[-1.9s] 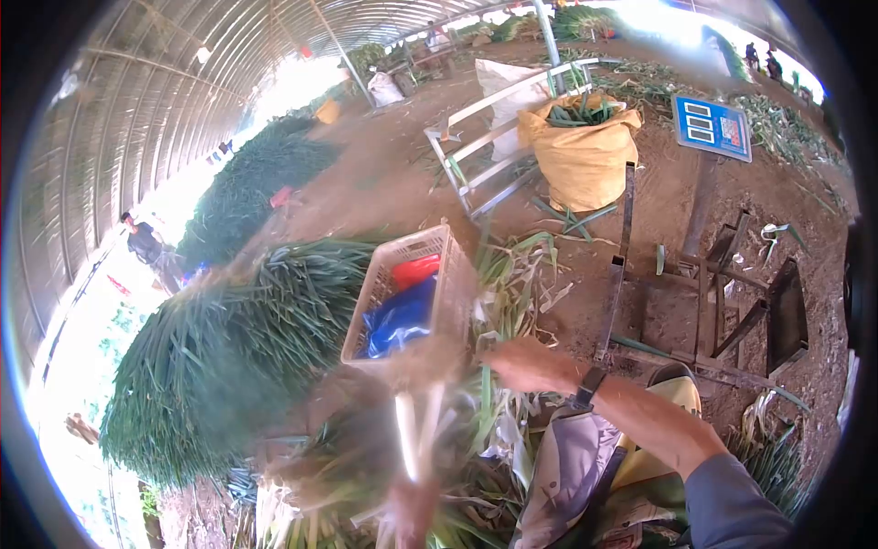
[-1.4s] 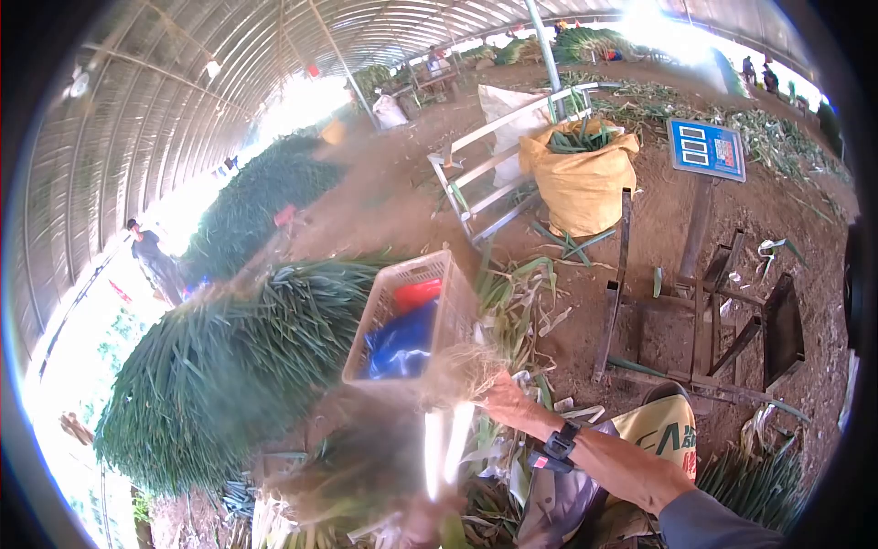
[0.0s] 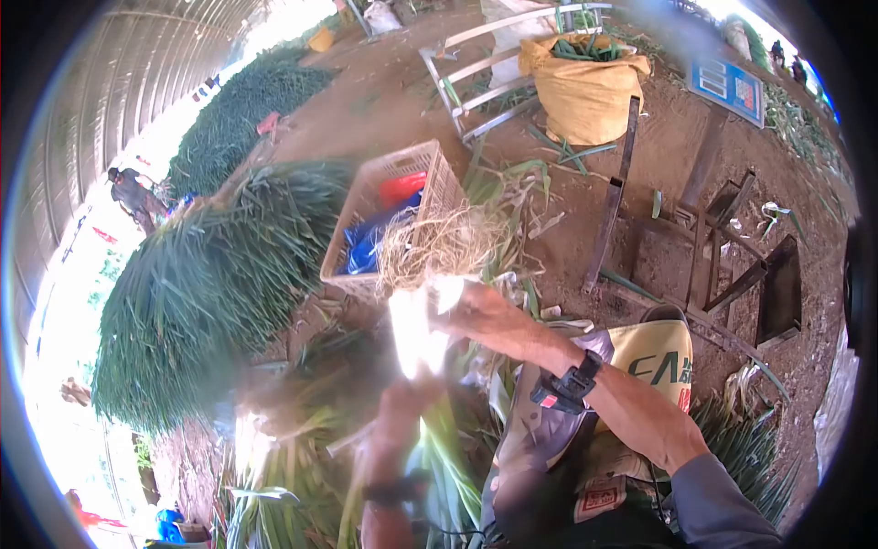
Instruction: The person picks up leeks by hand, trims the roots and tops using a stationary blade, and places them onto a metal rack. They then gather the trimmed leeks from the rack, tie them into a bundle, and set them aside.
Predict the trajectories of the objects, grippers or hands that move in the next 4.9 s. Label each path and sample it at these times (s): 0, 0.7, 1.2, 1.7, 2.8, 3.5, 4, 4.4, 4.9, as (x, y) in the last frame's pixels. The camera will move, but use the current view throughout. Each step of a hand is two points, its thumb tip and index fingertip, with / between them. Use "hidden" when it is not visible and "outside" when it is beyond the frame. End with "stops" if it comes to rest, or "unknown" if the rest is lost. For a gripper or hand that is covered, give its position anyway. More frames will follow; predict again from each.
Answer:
bunch of leeks: (428, 384) (451, 392) (452, 373) (452, 375) (477, 378) (448, 380) (460, 365) (467, 370) (473, 367)
left hand: (433, 386)/(435, 379) (459, 402)/(457, 395) (455, 382)/(454, 389) (450, 378)/(451, 377) (486, 387)/(486, 383) (454, 400)/(463, 382) (468, 373)/(469, 363) (459, 371)/(461, 366) (473, 381)/(471, 370)
right hand: (435, 326)/(426, 298) (437, 337)/(437, 309) (437, 328)/(459, 291) (459, 316)/(460, 323) (478, 290)/(449, 248) (517, 208)/(524, 196) (444, 292)/(439, 281) (460, 294)/(457, 291) (471, 291)/(464, 273)

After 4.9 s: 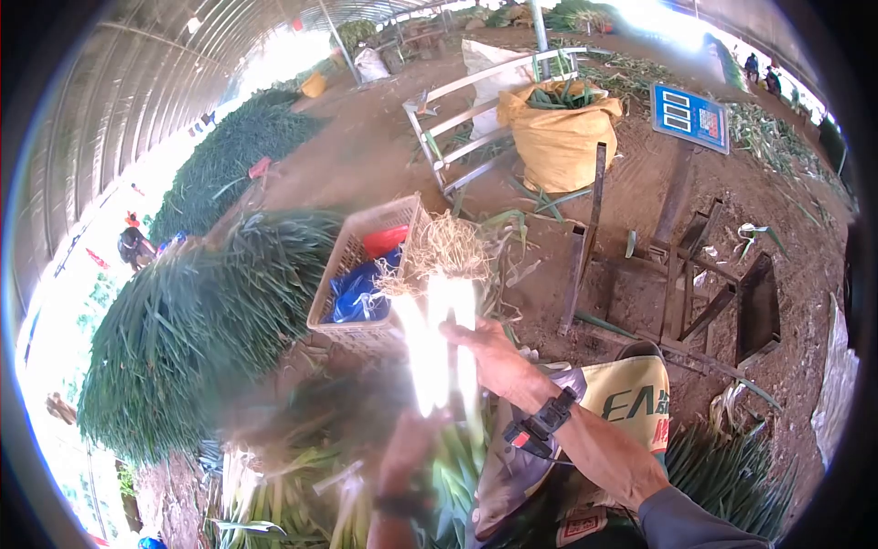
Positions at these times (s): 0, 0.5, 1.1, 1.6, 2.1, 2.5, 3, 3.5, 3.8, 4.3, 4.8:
bunch of leeks: (446, 405) (449, 409) (458, 419) (408, 274) (676, 188) (698, 275) (673, 294) (652, 287) (641, 286) (656, 289) (649, 291)
left hand: (447, 418)/(446, 409) (445, 421)/(446, 412) (473, 437)/(467, 406) (425, 285)/(423, 275) (675, 188)/(682, 175) (695, 288)/(698, 280) (686, 325)/(695, 300) (591, 289)/(598, 260) (614, 297)/(619, 264) (670, 287)/(661, 286) (670, 290)/(665, 290)
right hand: (442, 337)/(435, 321) (444, 338)/(438, 332) (442, 347)/(434, 334) (592, 342)/(576, 312) (788, 283)/(792, 266) (739, 302)/(743, 278) (726, 328)/(726, 319) (727, 332)/(726, 316) (723, 343)/(725, 318) (725, 332)/(726, 318) (724, 333)/(725, 320)

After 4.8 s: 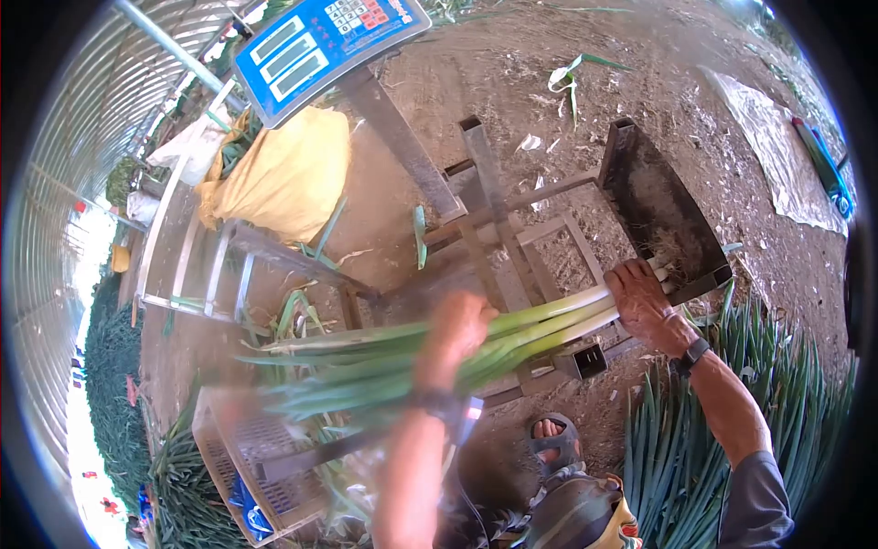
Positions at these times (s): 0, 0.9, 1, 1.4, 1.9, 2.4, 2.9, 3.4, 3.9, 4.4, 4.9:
left hand: (491, 314)/(485, 314) (481, 395)/(471, 376) (504, 384)/(502, 369) (512, 377)/(508, 366) (515, 376)/(514, 372) (450, 473)/(463, 459) (276, 489)/(267, 474) (409, 384)/(399, 370) (467, 329)/(461, 327) (380, 326)/(360, 311) (408, 338)/(405, 341)

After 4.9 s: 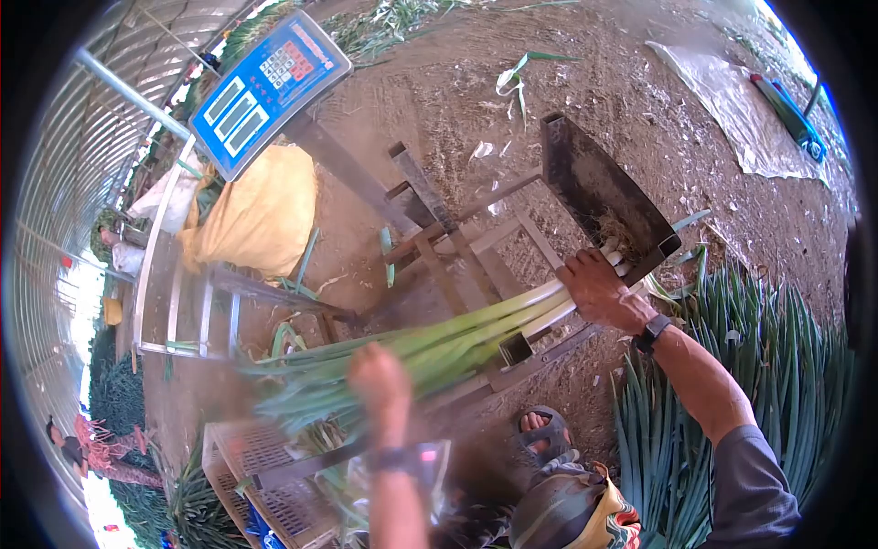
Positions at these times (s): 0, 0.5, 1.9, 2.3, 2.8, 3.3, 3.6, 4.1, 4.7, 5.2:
bunch of leeks: (442, 346) (442, 347) (373, 383) stops
left hand: (378, 351)/(376, 355) (398, 327)/(380, 320) (351, 537)/(334, 505) outside outside outside outside outside outside outside
right hand: (579, 292)/(566, 277) (577, 293)/(566, 279) (596, 419)/(585, 405) outside/(416, 544) outside outside outside outside outside outside

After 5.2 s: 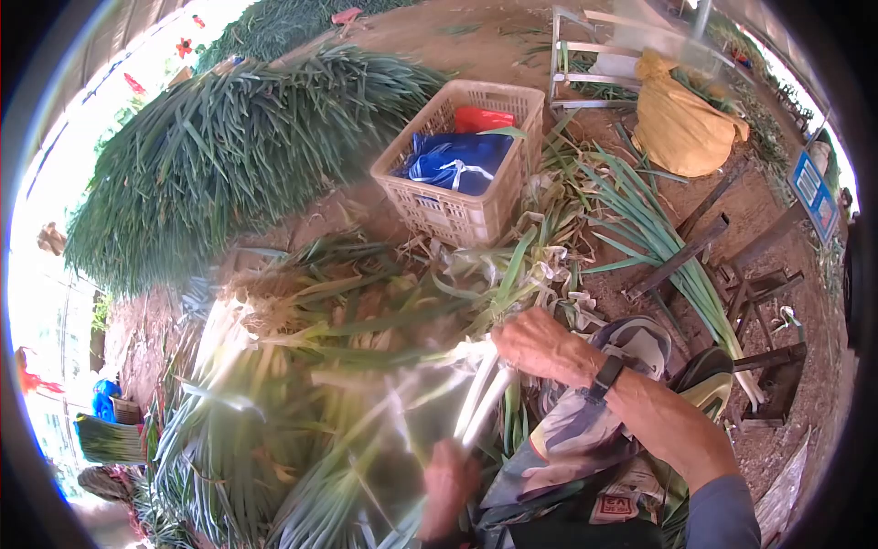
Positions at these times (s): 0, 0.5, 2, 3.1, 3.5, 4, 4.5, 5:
bunch of leeks: (460, 446) (465, 457) (435, 418) (502, 360) (538, 334) (518, 315) (586, 297) (493, 230)
left hand: (471, 458)/(457, 450) (474, 467)/(459, 462) (448, 422)/(425, 415) (521, 377)/(507, 360) (557, 353)/(540, 332) (530, 304)/(509, 286) (620, 303)/(593, 259) (533, 225)/(510, 204)
right hand: (514, 346)/(509, 338) (521, 348)/(542, 338) (593, 299)/(596, 295) (591, 325)/(577, 296) (621, 304)/(585, 286) (624, 246)/(617, 235) (653, 224)/(603, 204) (583, 359)/(559, 343)

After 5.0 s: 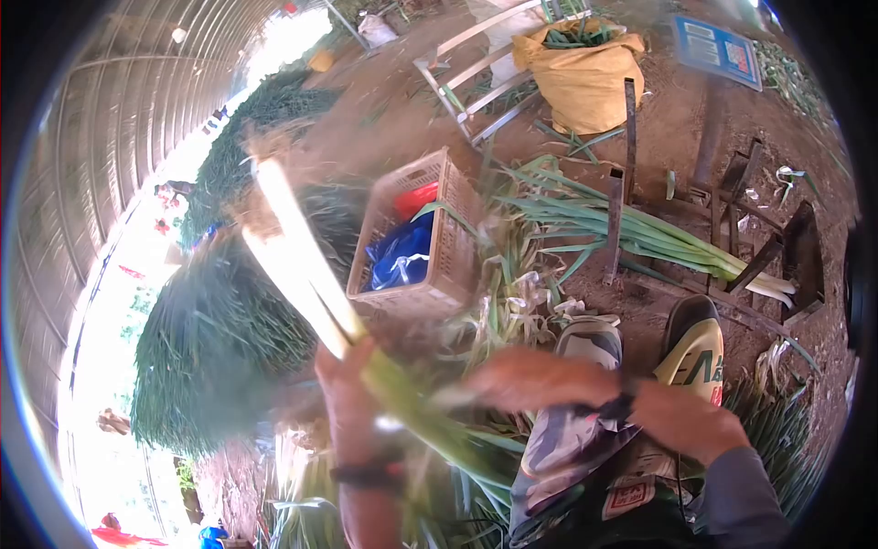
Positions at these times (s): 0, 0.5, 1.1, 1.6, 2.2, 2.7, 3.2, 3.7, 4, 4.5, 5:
bunch of leeks: (354, 350) (329, 363) (326, 324) (282, 314) (250, 320) (265, 328) (291, 315) (333, 294) (345, 288) (377, 285) (454, 277)
left hand: (366, 340)/(364, 325) (330, 346)/(326, 332) (317, 292)/(309, 287) (266, 275)/(259, 268) (227, 280)/(224, 275) (246, 297)/(238, 290) (273, 275)/(266, 265) (316, 257)/(312, 246) (335, 250)/(330, 240) (375, 249)/(360, 237) (466, 258)/(451, 228)
right hand: (470, 399)/(453, 393) (526, 339)/(515, 329) (473, 403)/(479, 393) (480, 349)/(474, 328) (561, 270)/(557, 269) (547, 273)/(535, 259) (438, 367)/(444, 343) (439, 348)/(437, 336) (430, 350)/(426, 334) (457, 333)/(451, 299) (418, 148)/(401, 138)

